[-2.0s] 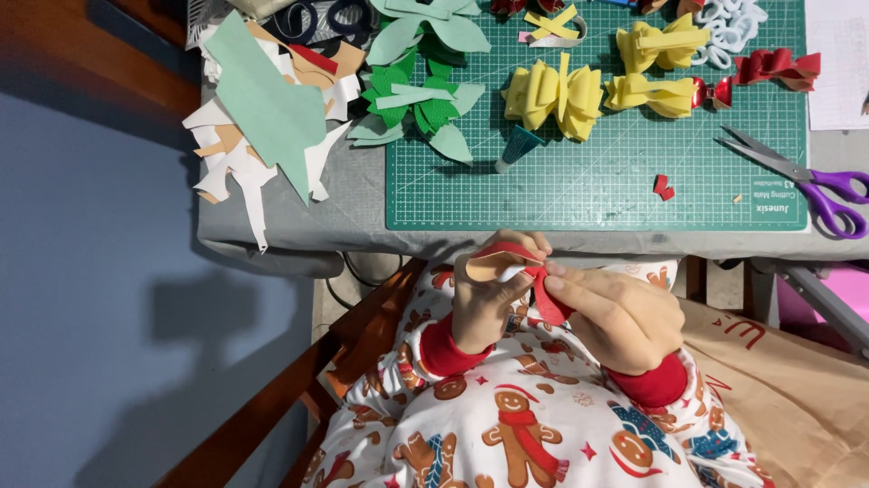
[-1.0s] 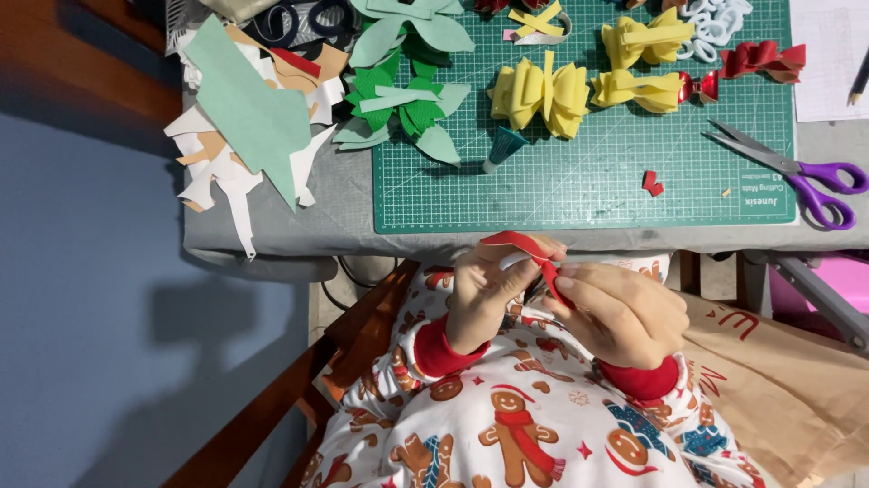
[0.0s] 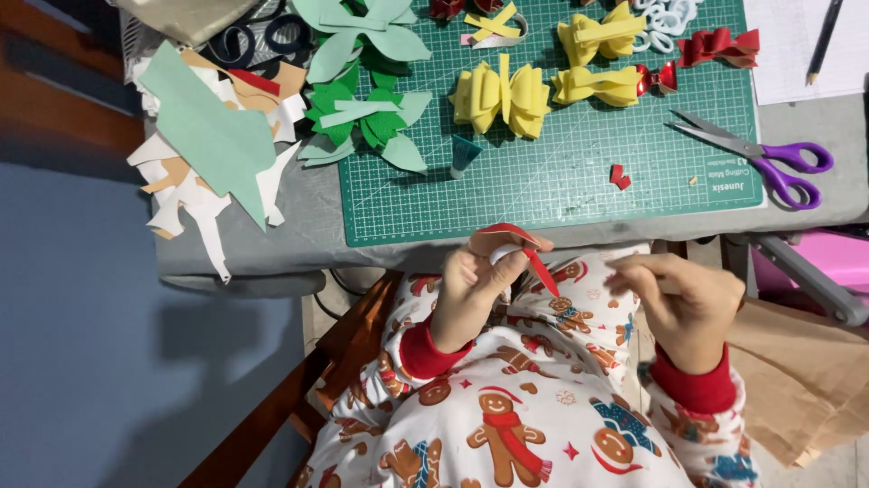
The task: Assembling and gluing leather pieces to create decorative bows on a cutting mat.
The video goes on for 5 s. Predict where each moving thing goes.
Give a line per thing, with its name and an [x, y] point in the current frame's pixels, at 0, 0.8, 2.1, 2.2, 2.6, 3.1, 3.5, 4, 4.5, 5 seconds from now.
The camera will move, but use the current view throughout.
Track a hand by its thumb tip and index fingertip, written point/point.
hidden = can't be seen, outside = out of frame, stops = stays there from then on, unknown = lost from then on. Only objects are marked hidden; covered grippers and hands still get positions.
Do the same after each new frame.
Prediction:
red leather bow with tan backing and white hair tie: [520, 252] [529, 238] [528, 220] [538, 227] [551, 249] stops
left hand: [520, 257]/[531, 247] [532, 238]/[548, 225] [527, 221]/[535, 210] [537, 226]/[544, 211] [548, 249]/[552, 242] [545, 250]/[547, 247] [547, 253]/[545, 248] [546, 248]/[546, 242] [546, 251]/[545, 245] [543, 253]/[542, 249]
right hand: [620, 262]/[625, 254] [577, 250]/[582, 243] [579, 244]/[604, 201] [590, 223]/[613, 186] [549, 204]/[559, 199] [531, 208]/[546, 200] [535, 233]/[543, 214] [549, 209]/[558, 195] [545, 228]/[556, 208] [567, 180]/[564, 181]

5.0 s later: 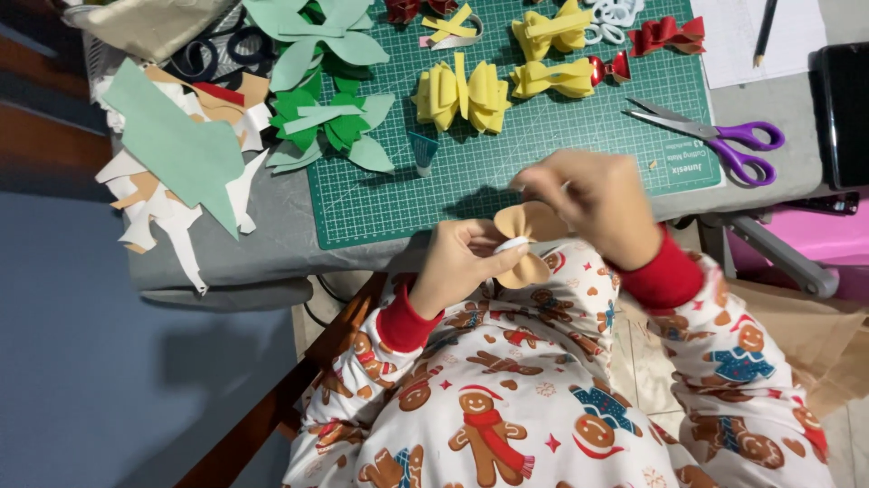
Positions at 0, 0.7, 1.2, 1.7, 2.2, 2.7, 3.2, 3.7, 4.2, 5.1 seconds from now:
red leather bow with tan backing and white hair tie: [525, 244] [497, 253] [503, 247] [516, 260] [504, 244] [500, 246] stops
left hand: [519, 249]/[519, 246] [496, 254]/[500, 246] [501, 248]/[503, 244] [507, 260]/[510, 249] [501, 246]/[508, 242] [500, 251]/[507, 243] stops
right hand: [533, 175]/[531, 177] [625, 225]/[618, 192] [559, 256]/[547, 226] [486, 221]/[497, 204] [573, 204]/[568, 208] [538, 202]/[541, 201] stops

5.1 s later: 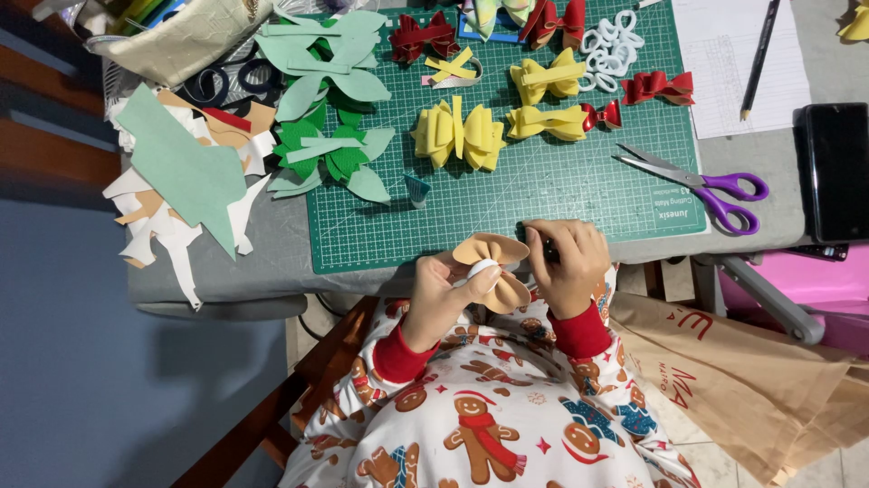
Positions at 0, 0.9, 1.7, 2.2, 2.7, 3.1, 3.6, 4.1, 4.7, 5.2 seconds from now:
right hand: [531, 228]/[531, 225] [531, 228]/[531, 225] [531, 228]/[531, 226] [531, 228]/[532, 226] [532, 229]/[532, 226] [532, 228]/[532, 226] [532, 228]/[532, 226] [532, 228]/[532, 226] [532, 228]/[532, 226] [505, 301]/[528, 265]

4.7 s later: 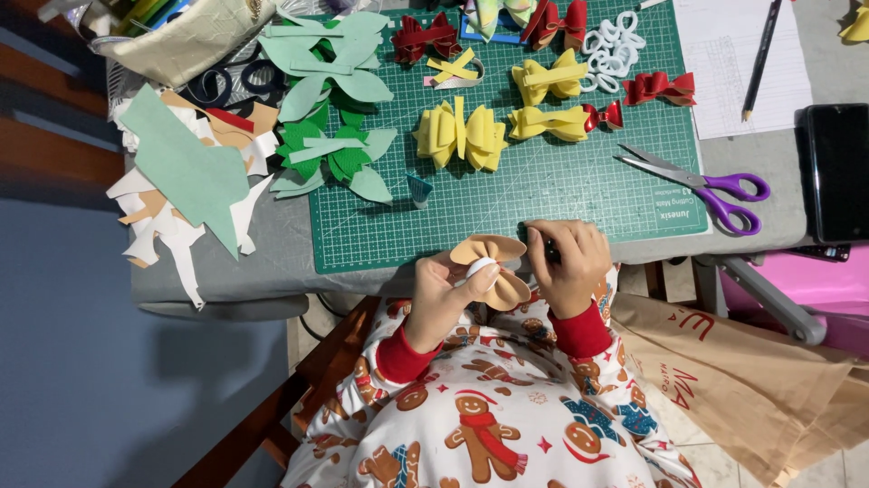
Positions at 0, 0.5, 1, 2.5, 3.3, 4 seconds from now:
red leather bow with tan backing and white hair tie: [490, 271] [486, 260] [506, 258] [520, 243] [520, 254] [527, 248]
left hand: [491, 271]/[496, 259] [486, 259]/[491, 251] [503, 262]/[518, 241] [498, 258]/[501, 227] [501, 259]/[504, 235] [491, 250]/[494, 239]
right hand: [532, 228]/[533, 225] [505, 300]/[528, 264] [526, 279]/[544, 273] [578, 247]/[611, 210] [526, 268]/[535, 256] [547, 272]/[576, 224]

